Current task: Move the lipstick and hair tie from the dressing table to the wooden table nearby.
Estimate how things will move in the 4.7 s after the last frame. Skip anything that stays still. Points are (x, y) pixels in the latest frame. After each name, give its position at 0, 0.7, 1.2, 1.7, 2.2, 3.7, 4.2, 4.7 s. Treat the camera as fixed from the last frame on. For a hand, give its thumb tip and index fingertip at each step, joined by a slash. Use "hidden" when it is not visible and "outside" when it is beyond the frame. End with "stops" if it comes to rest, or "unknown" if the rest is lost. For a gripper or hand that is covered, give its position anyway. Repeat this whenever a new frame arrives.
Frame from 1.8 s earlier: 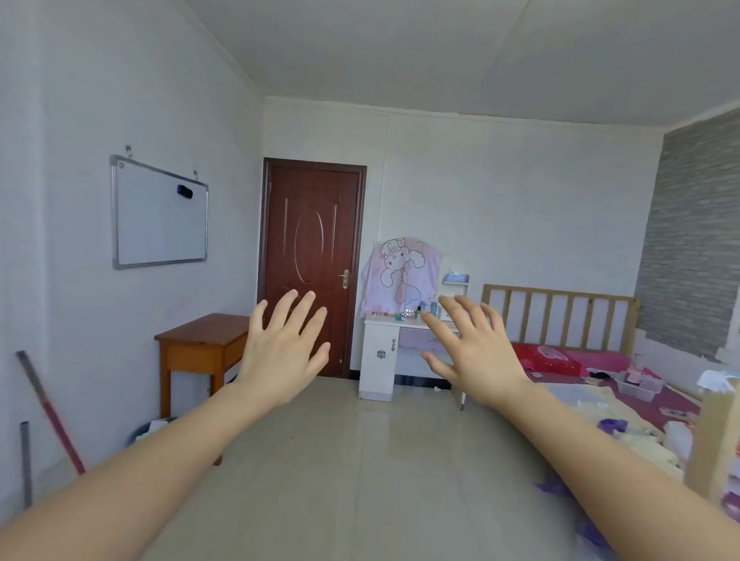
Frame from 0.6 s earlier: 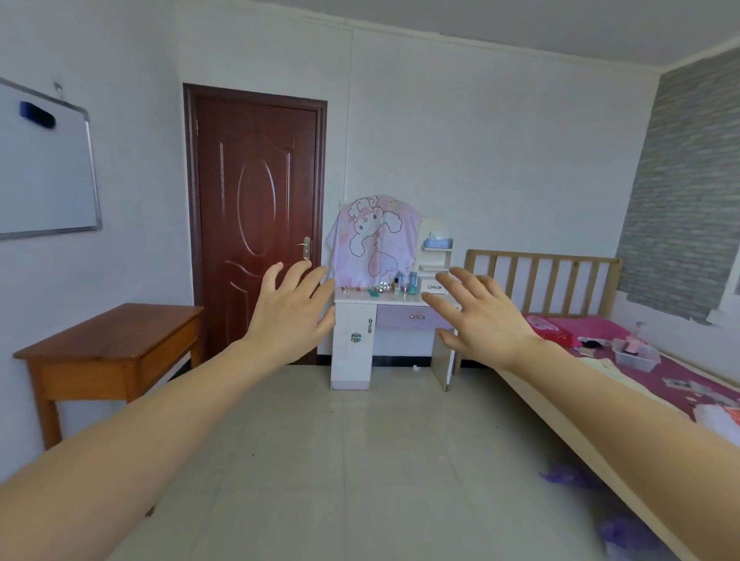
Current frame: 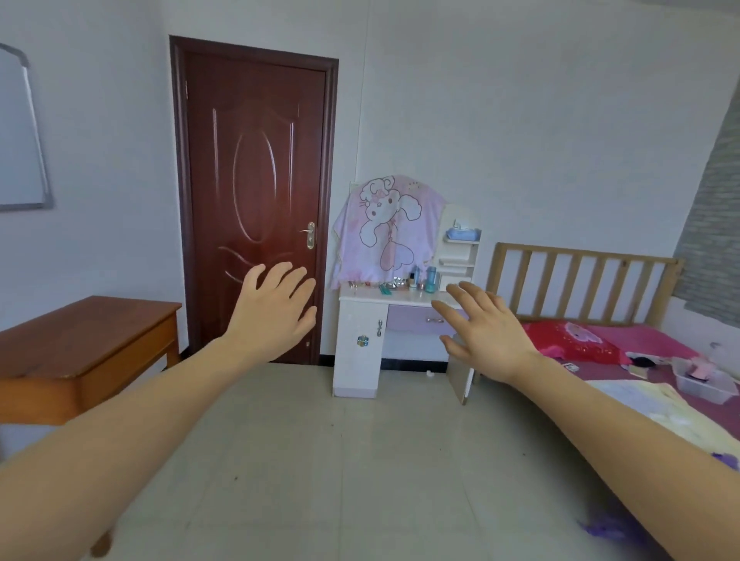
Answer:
left hand: (310, 305)/(299, 291) (418, 268)/(410, 265) (393, 260)/(387, 259) (386, 258)/(382, 260) (369, 255)/(363, 255) (352, 279)/(347, 282) stops
right hand: (450, 345)/(445, 307) (483, 302)/(480, 281) (441, 287)/(438, 271) (424, 274)/(422, 261) (397, 257)/(395, 254) (364, 283)/(362, 284) (354, 282)/(356, 283) (361, 289)/(360, 288)

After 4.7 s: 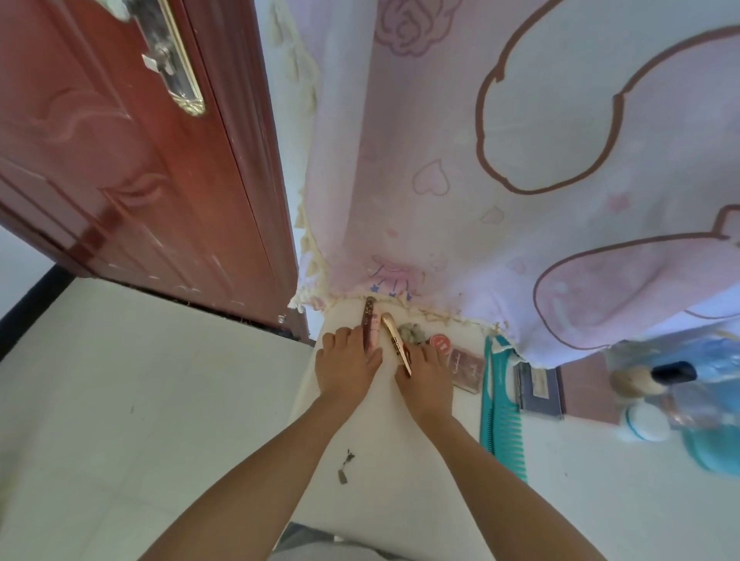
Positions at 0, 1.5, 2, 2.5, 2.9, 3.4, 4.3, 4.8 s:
dark red lip gloss tube: (368, 322) (295, 371) outside hidden hidden hidden hidden hidden
pink lipstick tube: (376, 330) (311, 355) outside hidden hidden hidden hidden hidden
gold lipstick tube: (398, 344) (353, 345) (155, 522) outside hidden hidden hidden hidden
pale green scrunchie hair tie: (412, 335) (368, 341) hidden hidden hidden hidden hidden hidden
left hand: (377, 350)/(359, 337) (313, 375)/(301, 377) outside unknown
right hand: (403, 379)/(405, 356) (375, 372)/(377, 355) (196, 522)/(185, 508) outside unknown

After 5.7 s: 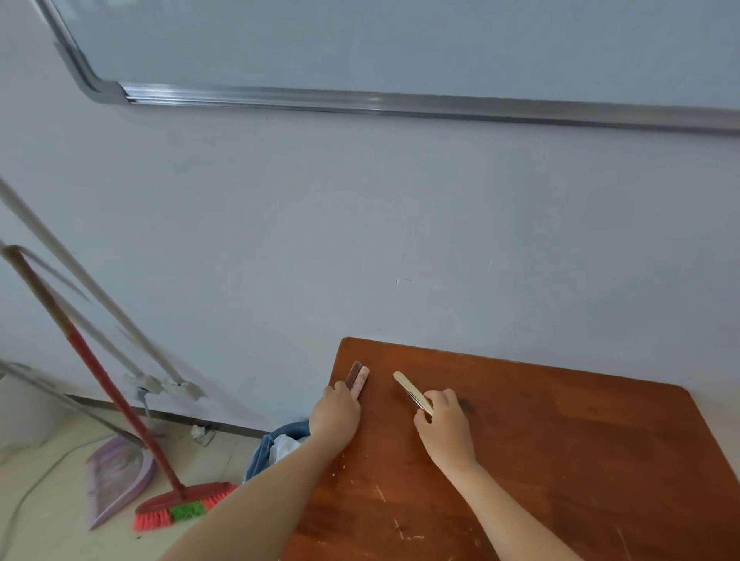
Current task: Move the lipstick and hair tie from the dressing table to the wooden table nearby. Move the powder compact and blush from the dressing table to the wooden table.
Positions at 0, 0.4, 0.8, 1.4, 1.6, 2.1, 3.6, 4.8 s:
dark red lip gloss tube: (353, 376) (360, 368) (365, 368) (366, 368) (364, 363) (363, 366) (363, 366) hidden
pink lipstick tube: (360, 382) (367, 372) (371, 376) (370, 376) (368, 367) (371, 366) (371, 366) hidden
gold lipstick tube: (414, 393) (419, 391) (418, 390) (400, 378) (397, 367) (387, 373) (387, 373) hidden
pale green scrunchie hair tie: hidden hidden hidden hidden hidden (406, 360) (385, 359) hidden
left hand: (349, 386)/(349, 369) (362, 376)/(354, 384) (355, 376)/(351, 376) (366, 434)/(362, 410) (362, 394)/(361, 400) (355, 390)/(357, 382) (353, 417)/(356, 401) unknown
right hand: (418, 402)/(419, 392) (421, 401)/(425, 387) (419, 401)/(425, 385) (395, 387)/(404, 385) (391, 374)/(400, 374) (412, 365)/(406, 351) (415, 452)/(429, 436) unknown

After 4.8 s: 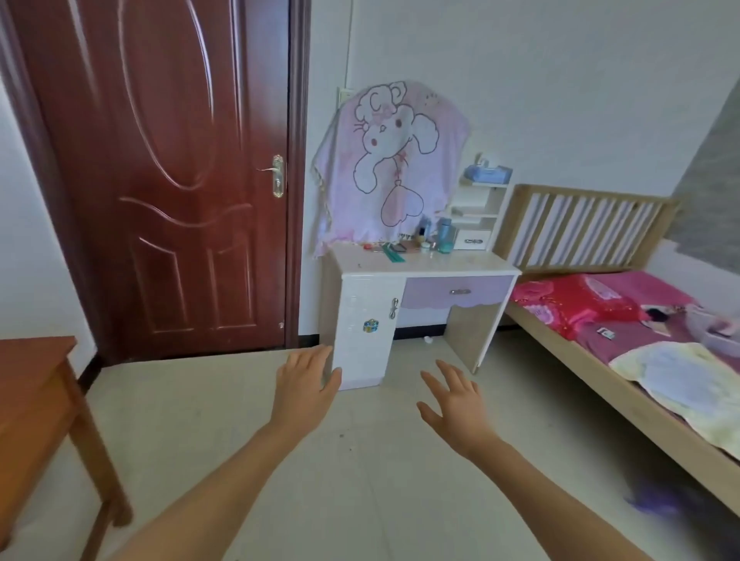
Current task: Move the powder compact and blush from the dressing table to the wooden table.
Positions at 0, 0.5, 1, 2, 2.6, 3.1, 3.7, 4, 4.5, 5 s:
small round pink blush pot: (365, 245) (365, 245) (365, 245) (365, 245) (365, 245) (365, 245) (365, 245) (361, 247) (354, 250) (345, 253)
square clear powder compact: (373, 248) (373, 248) (373, 248) (373, 248) (373, 248) (373, 248) (376, 249) (375, 253) (376, 250) (353, 253)
left hand: (338, 369)/(329, 349) (378, 295)/(366, 287) (395, 259)/(390, 253) (378, 247)/(372, 245) (369, 248)/(365, 247) (376, 244)/(368, 248) (375, 259)/(366, 248) (370, 262)/(369, 250) (366, 259)/(366, 246) (349, 266)/(345, 256)
right hand: (422, 427)/(430, 407) (470, 327)/(473, 305) (459, 281)/(458, 265) (412, 252)/(409, 248) (398, 247)/(397, 246) (388, 245)/(386, 245) (379, 249)/(373, 243) (382, 258)/(375, 253) (379, 251)/(372, 245) (359, 253)/(347, 247)

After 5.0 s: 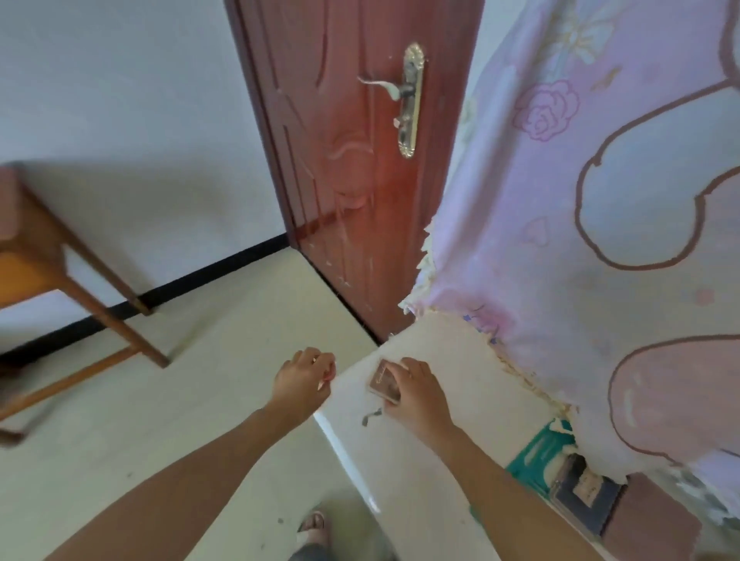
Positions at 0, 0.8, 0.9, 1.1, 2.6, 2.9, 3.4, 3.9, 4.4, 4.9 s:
small round pink blush pot: (330, 372) outside outside outside outside outside outside outside outside outside
square clear powder compact: (386, 382) outside outside outside outside outside outside outside outside outside
left hand: (317, 404)/(326, 380) outside outside outside outside outside outside outside outside outside
right hand: (386, 400)/(384, 360) outside outside outside outside outside outside outside outside outside

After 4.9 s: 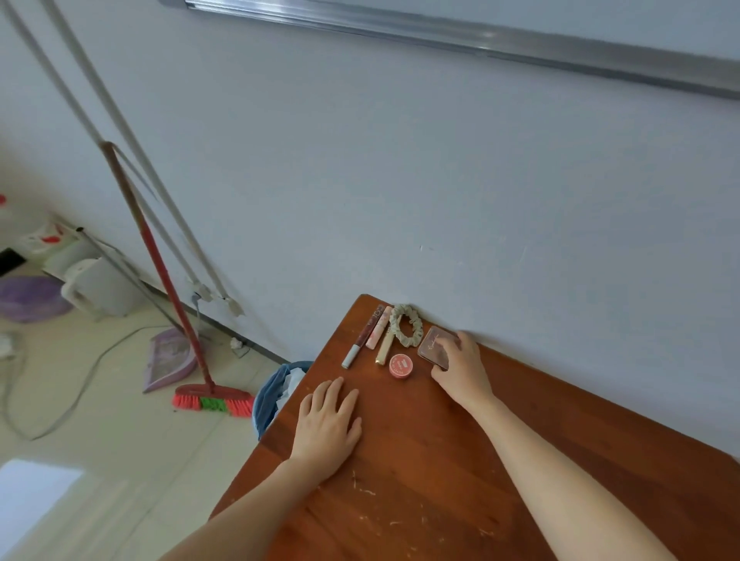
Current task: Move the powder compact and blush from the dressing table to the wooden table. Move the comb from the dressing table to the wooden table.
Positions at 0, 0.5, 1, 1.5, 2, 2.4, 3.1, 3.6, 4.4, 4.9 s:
left hand: (361, 410)/(359, 389) (387, 421)/(385, 385) (436, 462)/(451, 434) outside unknown
right hand: (437, 361)/(438, 334) (467, 419)/(472, 384) (516, 547)/(555, 524) outside unknown

